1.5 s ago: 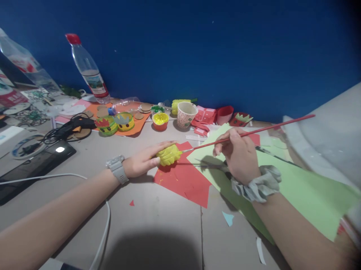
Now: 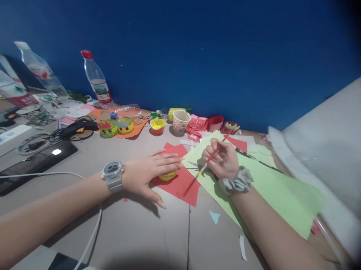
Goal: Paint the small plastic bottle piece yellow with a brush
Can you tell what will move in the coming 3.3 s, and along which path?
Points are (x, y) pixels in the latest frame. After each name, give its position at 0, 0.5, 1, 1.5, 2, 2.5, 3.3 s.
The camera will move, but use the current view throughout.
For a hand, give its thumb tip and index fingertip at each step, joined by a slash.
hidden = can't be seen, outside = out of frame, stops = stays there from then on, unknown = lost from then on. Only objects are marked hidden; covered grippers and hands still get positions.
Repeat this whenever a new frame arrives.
yellow plastic bottle piece: (168, 173) (149, 157) (146, 158) (142, 154) (144, 156) (144, 156) (145, 159)
long red paintbrush: (212, 156) (215, 146) (227, 144) (219, 171) (217, 177) (216, 170) (214, 172)
red paper sheet: (177, 173) (160, 159) stops
left hand: (161, 210)/(183, 164) (162, 171)/(156, 145) (161, 142)/(161, 137) (153, 136)/(159, 134) (158, 138)/(161, 137) (157, 138)/(161, 137) (160, 144)/(164, 140)
right hand: (217, 139)/(217, 147) (222, 137)/(216, 142) (219, 136)/(212, 146) (190, 163)/(184, 169) (176, 165)/(173, 173) (180, 162)/(179, 172) (179, 163)/(178, 171)

